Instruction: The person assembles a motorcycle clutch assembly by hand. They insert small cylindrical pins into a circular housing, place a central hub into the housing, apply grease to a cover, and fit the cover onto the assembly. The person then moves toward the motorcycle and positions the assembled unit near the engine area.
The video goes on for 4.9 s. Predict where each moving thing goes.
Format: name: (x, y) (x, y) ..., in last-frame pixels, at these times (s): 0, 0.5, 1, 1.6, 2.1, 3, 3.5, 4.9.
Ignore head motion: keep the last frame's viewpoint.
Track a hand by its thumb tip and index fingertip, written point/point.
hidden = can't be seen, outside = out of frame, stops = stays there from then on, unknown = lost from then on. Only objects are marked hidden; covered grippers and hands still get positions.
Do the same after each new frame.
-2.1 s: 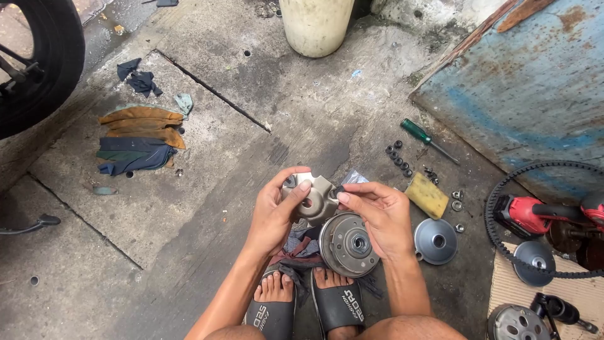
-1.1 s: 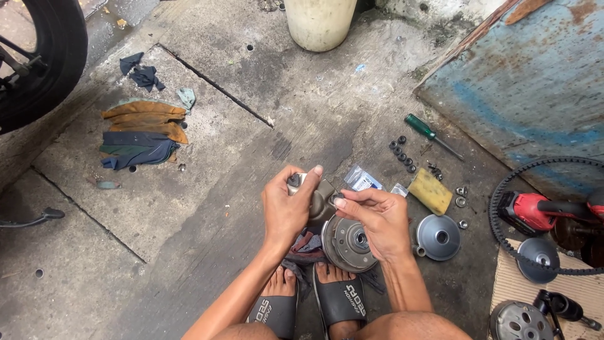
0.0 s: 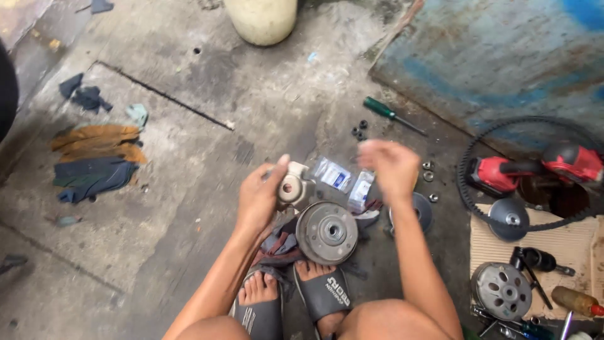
metal variator ramp plate: (292, 187) (291, 177) (263, 163) (248, 168) (248, 169) (244, 170) (271, 167) (288, 188)
small black slide piece: hidden hidden (310, 169) (271, 172) (273, 172) (277, 177) (296, 171) (315, 189)
left hand: (285, 160)/(288, 176) (288, 173)/(284, 155) (249, 158)/(242, 151) (233, 162)/(226, 161) (234, 164)/(226, 164) (232, 165)/(223, 165) (259, 161)/(253, 160) (285, 179)/(277, 165)
right hand: (369, 149)/(368, 146) (414, 150)/(415, 142) (315, 172)/(318, 150) (275, 176)/(281, 160) (277, 174)/(285, 160) (280, 172)/(290, 156) (302, 172)/(308, 162) (320, 194)/(318, 178)

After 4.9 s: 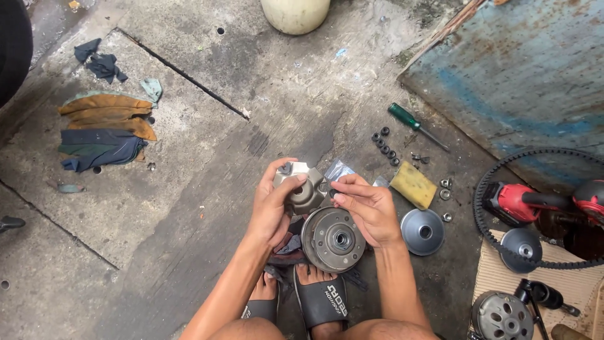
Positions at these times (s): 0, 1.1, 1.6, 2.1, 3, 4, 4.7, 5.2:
metal variator ramp plate: (304, 189) (306, 229) (304, 233) (311, 222) (310, 207) (394, 281) (386, 225) (386, 217)
round steel clutch assembly: (334, 239) (334, 239) (334, 239) (334, 239) (334, 239) (364, 252) (348, 255) (364, 255)
small black slide piece: (332, 193) (335, 231) (332, 236) (330, 218) (326, 186) hidden hidden hidden
left hand: (303, 179)/(295, 162) (314, 212)/(306, 214) (311, 216)/(306, 220) (326, 206)/(316, 211) (282, 199)/(298, 196) (370, 297)/(386, 247) (335, 288)/(360, 234) (356, 290)/(378, 236)
right hand: (337, 198)/(336, 182) (340, 243)/(335, 234) (337, 245)/(332, 242) (359, 175)/(319, 173) (306, 260)/(328, 181) (375, 295)/(411, 273) (369, 234)/(403, 220) (373, 217)/(399, 219)

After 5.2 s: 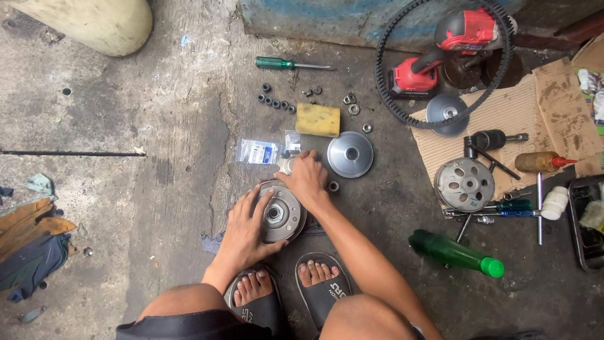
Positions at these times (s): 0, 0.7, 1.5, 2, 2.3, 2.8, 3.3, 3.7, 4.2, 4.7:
silver variator pulley housing: (350, 154) (346, 149) (343, 168) (213, 242) (218, 274) (263, 255) (239, 222) (199, 214) (223, 209) (230, 217)
round steel clutch assembly: (277, 212) (268, 213) (249, 221) stops
dark cylindrical roller weight: (266, 87) (266, 87) (266, 87) (266, 87) (266, 87) (266, 87) (266, 87) (261, 94) (278, 138) (298, 190)
left hand: (285, 246)/(272, 190) (280, 214)/(265, 188) (243, 257)/(231, 245) (174, 259)/(185, 263) (174, 272)/(191, 250) (179, 239)/(214, 207) (192, 203)/(213, 184) (147, 196)/(172, 170) (169, 194)/(207, 164) (167, 207)/(212, 174)
right hand: (277, 174)/(304, 160) (325, 164)/(344, 153) (378, 159)/(320, 148) (198, 290)/(216, 258) (206, 314)/(215, 283) (266, 221)/(230, 238) (275, 125)/(263, 110) (256, 95)/(255, 90) (292, 199)/(291, 199) (293, 197)/(288, 187)

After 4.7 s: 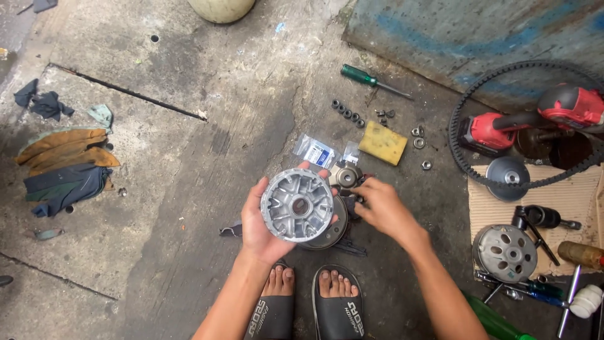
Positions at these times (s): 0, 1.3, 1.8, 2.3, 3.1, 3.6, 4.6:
silver variator pulley housing: (297, 205) (308, 207) (313, 185) (312, 194) (318, 202) (318, 201) (314, 193)
dark cylindrical roller weight: (360, 199) (330, 218) hidden hidden hidden hidden hidden
dark cylindrical roller weight: (361, 123) (361, 123) (361, 120) (358, 141) (350, 199) (338, 196) (332, 185)
left hand: (261, 178)/(307, 160) (289, 169)/(330, 170) (286, 154)/(326, 151) (283, 168)/(313, 167) (292, 168)/(328, 167) (293, 164)/(329, 165) (286, 161)/(319, 162)
right hand: (358, 205)/(354, 194) (349, 171)/(343, 171) (357, 123)/(365, 121) (347, 204)/(350, 201) (350, 207)/(350, 193) (344, 207)/(342, 196) (359, 153)/(359, 159)

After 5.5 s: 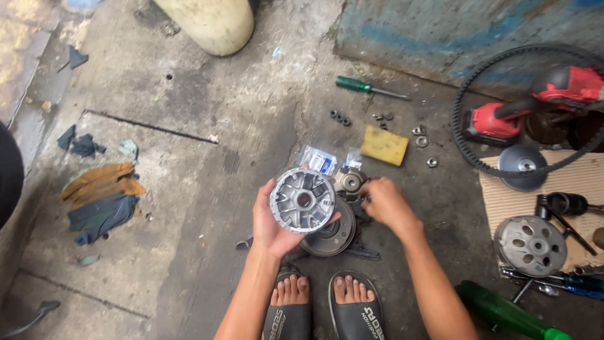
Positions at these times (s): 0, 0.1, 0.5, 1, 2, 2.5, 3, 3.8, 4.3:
silver variator pulley housing: (303, 200) (304, 204) (307, 205) (309, 206) (304, 204) (299, 198) (309, 202) (312, 205) (315, 203)
dark cylindrical roller weight: (364, 197) (364, 199) (363, 207) (360, 225) (321, 216) hidden hidden hidden hidden
dark cylindrical roller weight: (346, 122) (346, 122) (346, 122) (346, 122) (346, 122) (344, 124) (345, 149) (347, 224) (325, 220)
left hand: (273, 171)/(309, 166) (275, 173)/(312, 169) (275, 175)/(314, 170) (274, 183)/(309, 173) (270, 180)/(305, 169) (266, 176)/(301, 165) (275, 181)/(307, 170) (273, 191)/(307, 175) (275, 189)/(309, 172)
right hand: (364, 205)/(362, 198) (360, 215)/(358, 211) (357, 219)/(360, 214) (365, 235)/(361, 213) (322, 219)/(320, 212) (340, 129)/(346, 123) (355, 215)/(353, 210) (342, 235)/(345, 217) (324, 225)/(326, 218)

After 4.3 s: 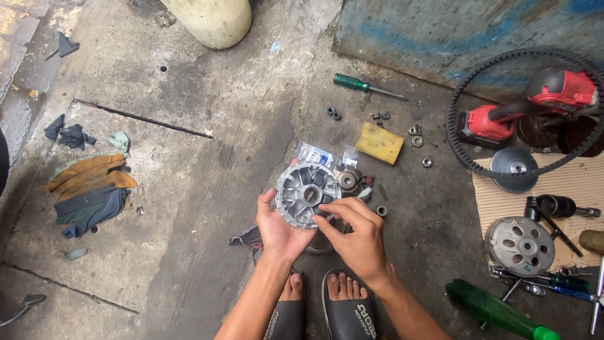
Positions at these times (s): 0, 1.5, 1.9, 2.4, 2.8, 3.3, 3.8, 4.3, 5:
silver variator pulley housing: (309, 195) (301, 195) (298, 200) (305, 196) (306, 195) (299, 196) (298, 197) (303, 196) (297, 199)
dark cylindrical roller weight: (336, 115) hidden (338, 210) (311, 214) (301, 209) hidden hidden hidden hidden
dark cylindrical roller weight: (330, 110) (330, 110) (330, 110) (330, 110) (330, 110) (330, 110) (332, 114) (344, 195) (346, 199)
left hand: (269, 180)/(303, 164) (265, 182)/(296, 171) (250, 181)/(291, 164) (272, 191)/(289, 164) (275, 193)/(291, 163) (264, 185)/(284, 165) (262, 183)/(284, 165) (268, 183)/(293, 171) (259, 181)/(291, 164)
right hand: (317, 216)/(319, 209) (354, 214)/(358, 214) (334, 223)/(335, 199) (315, 228)/(319, 211) (304, 225)/(303, 205) (332, 132)/(331, 117) (330, 121)/(332, 109) (345, 202)/(344, 195) (354, 205)/(349, 192)

